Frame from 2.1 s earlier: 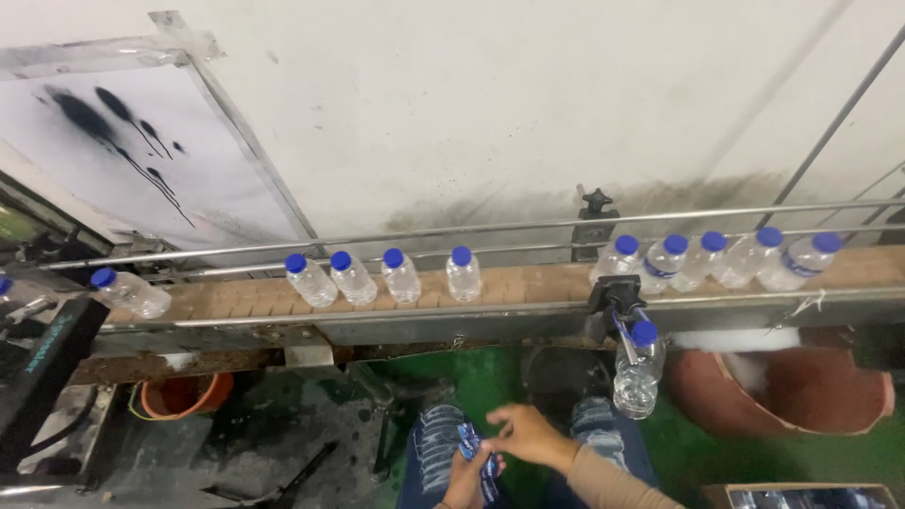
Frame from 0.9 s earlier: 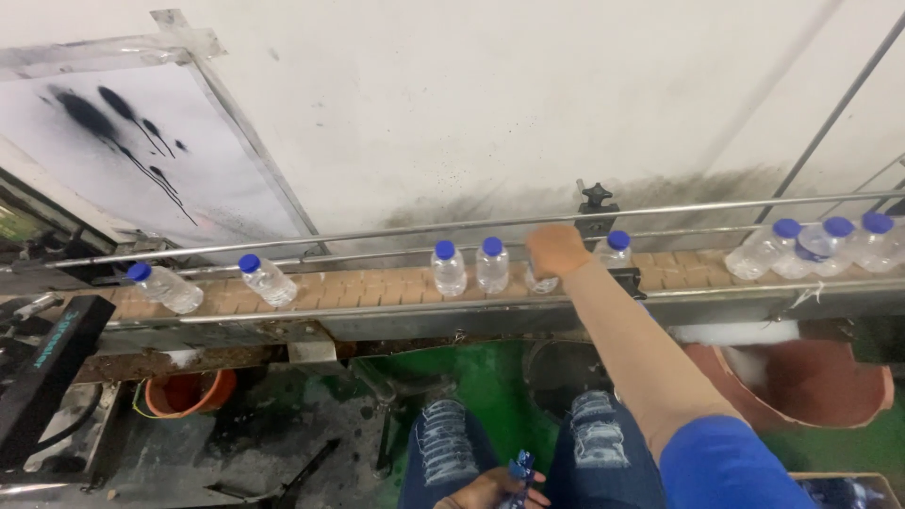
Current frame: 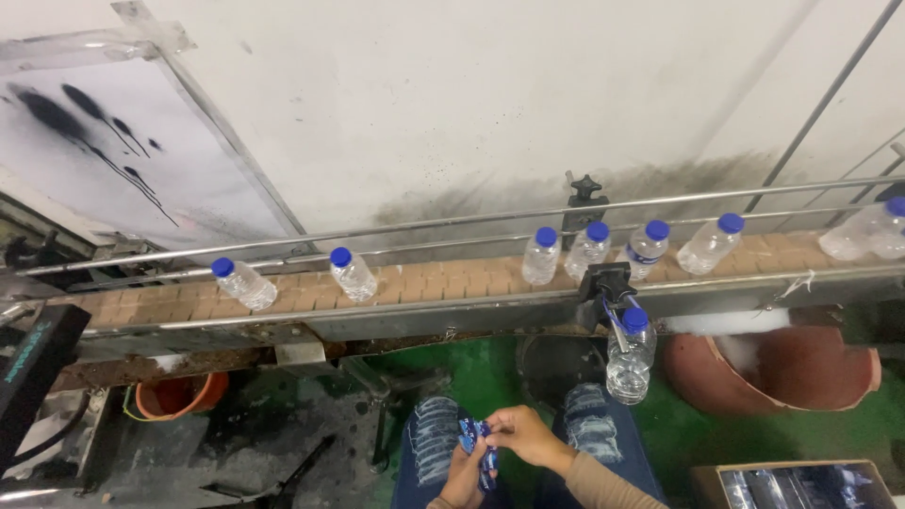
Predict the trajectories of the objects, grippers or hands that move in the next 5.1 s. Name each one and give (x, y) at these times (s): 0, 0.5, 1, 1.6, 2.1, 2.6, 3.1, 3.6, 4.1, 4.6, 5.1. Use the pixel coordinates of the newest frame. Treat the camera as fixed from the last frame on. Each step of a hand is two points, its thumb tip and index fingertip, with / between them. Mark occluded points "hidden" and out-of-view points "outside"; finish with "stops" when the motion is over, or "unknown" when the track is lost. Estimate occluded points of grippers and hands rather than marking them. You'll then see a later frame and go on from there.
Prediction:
bunch of blue sleeve labels: (478, 447) (472, 446) (498, 467) (500, 464) (473, 446) (486, 458) (500, 464) (484, 452) (470, 443) (498, 465) (500, 464)
blue sleeve label: hidden (478, 434) (466, 252) (536, 269) (709, 256) (709, 256) (709, 256) (709, 256) (709, 256) (709, 256) hidden
blue sleeve label: hidden hidden hidden hidden hidden (501, 383) (604, 237) (664, 243) (782, 255) stops
blue sleeve label: hidden hidden hidden hidden hidden hidden hidden hidden hidden (461, 325) (446, 266)
left hand: (483, 432)/(491, 433) (484, 433)/(487, 440) (503, 450)/(521, 447) (510, 450)/(510, 447) (486, 435)/(486, 436) (480, 428)/(504, 438) (508, 450)/(515, 449) (499, 440)/(498, 447) (476, 429)/(482, 432) (500, 465)/(521, 460) (505, 447)/(523, 453)
right hand: (483, 441)/(479, 436) (485, 436)/(479, 410) (470, 254)/(459, 226) (536, 269)/(536, 245) (480, 439)/(480, 402) (496, 371)/(493, 376) (605, 246)/(596, 220) (637, 227)/(654, 190) (480, 445)/(488, 448) (456, 306)/(457, 311) (457, 255)/(435, 242)

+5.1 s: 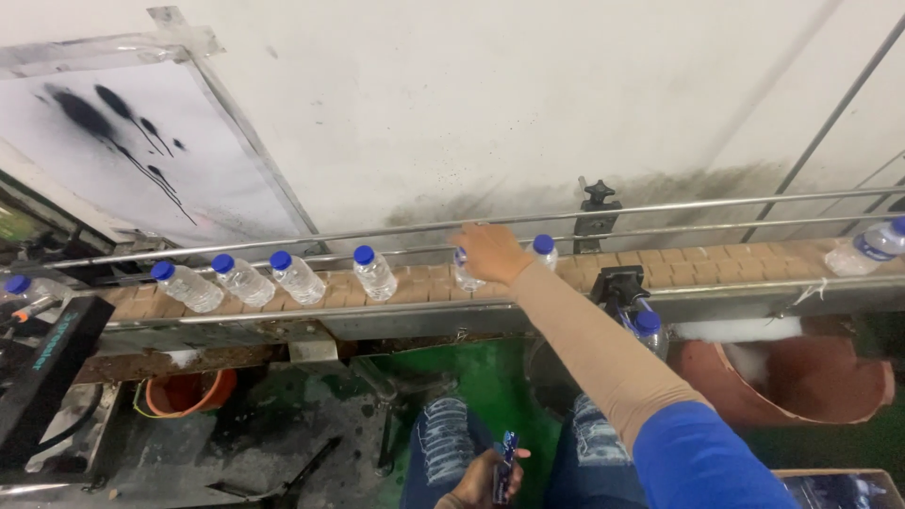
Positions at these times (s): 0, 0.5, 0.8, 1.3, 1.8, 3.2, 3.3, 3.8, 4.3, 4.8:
bunch of blue sleeve labels: (505, 465) (496, 453) (480, 449) (472, 446) (465, 442) (480, 449) (476, 448) (493, 459) (502, 463) (492, 456)
blue sleeve label: (462, 256) (566, 254) (654, 253) (654, 253) (654, 253) (654, 253) (654, 253) hidden hidden hidden
blue sleeve label: hidden hidden hidden hidden (485, 433) (608, 260) stops
blue sleeve label: hidden hidden hidden hidden hidden hidden hidden (507, 285) (520, 253) (621, 252)
left hand: (510, 449)/(528, 455) (509, 445)/(509, 448) (494, 437)/(491, 432) (482, 433)/(483, 434) (478, 429)/(480, 435) (496, 439)/(488, 444) (491, 438)/(489, 436) (490, 450)/(510, 444) (509, 452)/(516, 456) (505, 445)/(503, 449)
right hand: (466, 257)/(445, 244) (505, 276)/(500, 232) (488, 424)/(494, 373) (476, 414)/(479, 413) (488, 420)/(493, 423) (488, 411)/(489, 366) (486, 448)/(489, 422) (479, 297)/(479, 292) (523, 258)/(519, 263) (558, 288)/(560, 221)

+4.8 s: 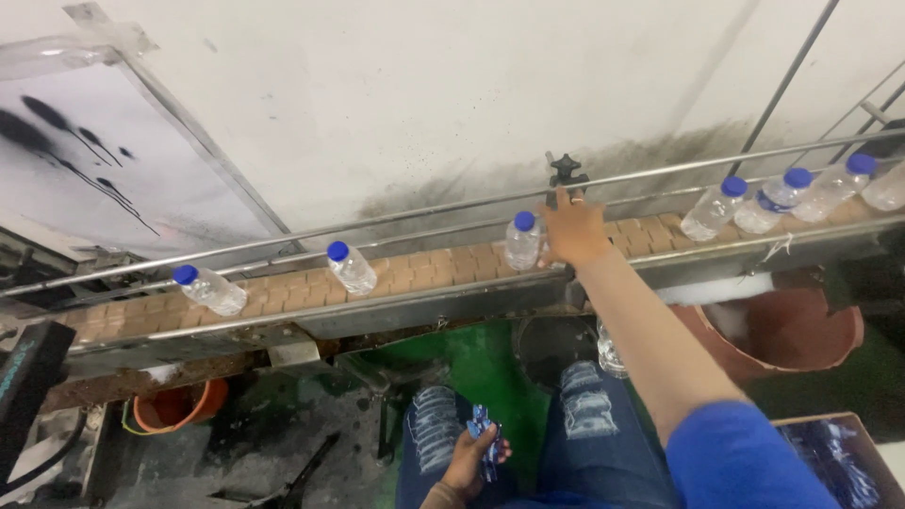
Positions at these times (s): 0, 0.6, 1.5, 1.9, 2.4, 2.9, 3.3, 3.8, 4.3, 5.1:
bunch of blue sleeve labels: (485, 438) (464, 433) (489, 439) (487, 440) (469, 430) (466, 431) (484, 440) stops
blue sleeve label: (588, 230) (760, 214) (760, 214) (760, 214) (760, 214) hidden hidden hidden hidden hidden
blue sleeve label: hidden (482, 428) (510, 235) (557, 229) (646, 219) (646, 219) (646, 219) (646, 219) (646, 219) hidden
blue sleeve label: hidden hidden hidden hidden hidden (481, 414) (431, 326) (403, 243) hidden hidden
left hand: (496, 427)/(496, 431) (472, 416)/(472, 413) (496, 431)/(503, 428) (493, 429)/(497, 424) (481, 419)/(478, 414) (478, 418)/(477, 418) (483, 429)/(501, 421) (502, 428)/(504, 433) (504, 431)/(509, 431) (500, 425)/(501, 432)
right hand: (538, 268)/(536, 200) (482, 423)/(486, 418) (529, 239)/(505, 225) (537, 252)/(544, 186) (477, 433)/(486, 415) (490, 412)/(488, 411) (432, 322)/(433, 321) (412, 255)/(401, 221) (469, 283)/(459, 223) (555, 262)/(559, 261)

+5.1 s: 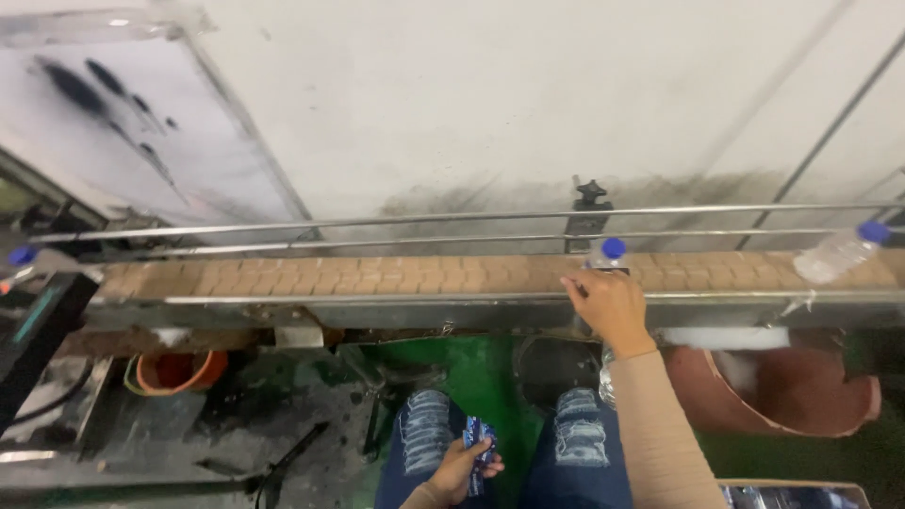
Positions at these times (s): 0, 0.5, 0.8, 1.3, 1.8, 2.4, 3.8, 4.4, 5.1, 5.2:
bunch of blue sleeve labels: (478, 450) (480, 448) (480, 448) (480, 447) (480, 448) (478, 447) (483, 453) (473, 442) (460, 437) (468, 446)
blue sleeve label: hidden hidden hidden hidden hidden hidden (463, 235) (544, 249) (639, 265) (639, 265)
blue sleeve label: hidden hidden hidden hidden hidden hidden hidden hidden (478, 412) (484, 357)
left hand: (491, 436)/(491, 443) (492, 436)/(494, 441) (491, 436)/(493, 439) (491, 436)/(493, 438) (489, 436)/(492, 439) (490, 437)/(492, 439) (488, 439)/(495, 432) (480, 429)/(482, 432) (475, 425)/(478, 423) (469, 421)/(477, 423)
right hand: (567, 280)/(571, 281) (571, 281)/(574, 283) (572, 280)/(576, 284) (570, 280)/(573, 282) (572, 280)/(573, 282) (565, 285)/(570, 284) (464, 244)/(467, 234) (505, 269)/(512, 226) (480, 407)/(480, 413) (486, 357)/(484, 360)

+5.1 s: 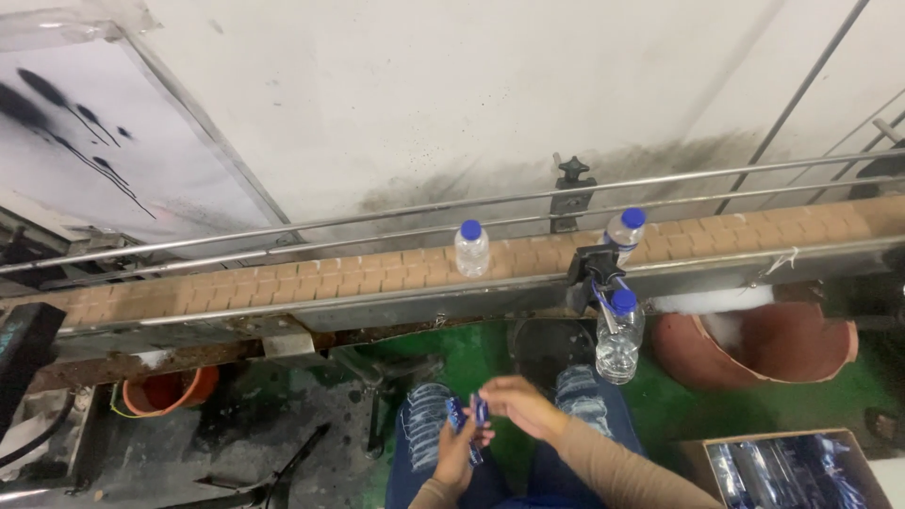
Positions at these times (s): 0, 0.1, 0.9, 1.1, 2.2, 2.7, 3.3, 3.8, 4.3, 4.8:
bunch of blue sleeve labels: (462, 427) (471, 435) (477, 434) (477, 434) (482, 439) (480, 437) (481, 440) (486, 430) (483, 433) (470, 414)
blue sleeve label: (479, 410) (482, 357) hidden hidden (804, 210) (804, 210) (804, 210) hidden hidden hidden
left hand: (476, 414)/(479, 411) (470, 411)/(478, 412) (487, 425)/(488, 424) (488, 424)/(486, 427) (485, 434)/(497, 426) (494, 429)/(489, 430) (487, 431)/(495, 428) (496, 424)/(500, 427) (494, 426)/(496, 426) (488, 436)/(496, 439)
right hand: (480, 397)/(480, 403) (481, 347)/(479, 350) (571, 240)/(587, 240) (574, 244)/(587, 208) (544, 258)/(543, 251) (543, 256)/(546, 248) (544, 257)/(544, 248) (545, 256)/(548, 250) (545, 255)/(548, 247) outside/(592, 444)

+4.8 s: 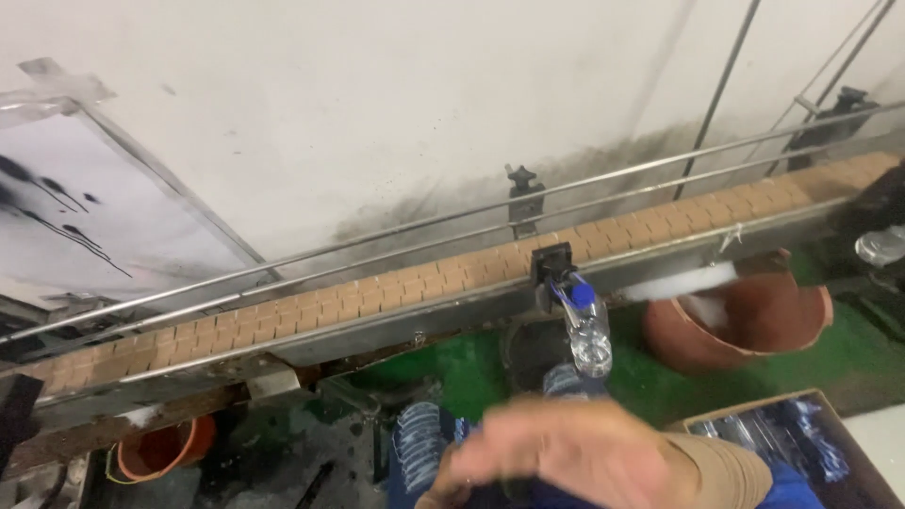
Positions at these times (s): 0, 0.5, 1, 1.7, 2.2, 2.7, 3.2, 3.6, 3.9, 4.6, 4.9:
bunch of blue sleeve labels: (461, 431) (468, 454) (545, 434) (523, 444) (495, 455) (510, 452) (552, 403) (570, 400) (574, 397) (559, 389) (511, 393)
flat stack of blue sleeve labels: hidden hidden hidden hidden hidden (767, 443) (616, 392) (639, 407) (642, 419) (623, 405) (562, 392)
clear plastic wrapper band: hidden hidden hidden hidden hidden hidden hidden (671, 375) (778, 398) hidden hidden
left hand: (481, 452)/(490, 453) (476, 442)/(482, 442) (557, 434)/(563, 432) (527, 426)/(535, 433) (503, 437)/(508, 450) (532, 440)/(524, 445) (596, 425)/(561, 415) (616, 430)/(579, 417) (616, 437)/(580, 420) (607, 423)/(566, 404) (506, 362)/(531, 386)
right hand: (670, 475)/(488, 423) outside (599, 441)/(593, 419) (715, 465)/(726, 442) (745, 464)/(754, 462) (781, 454)/(775, 436) (616, 400)/(625, 377) (663, 394)/(678, 366) (766, 408)/(788, 393) (643, 396)/(643, 361) (567, 383)/(569, 338)

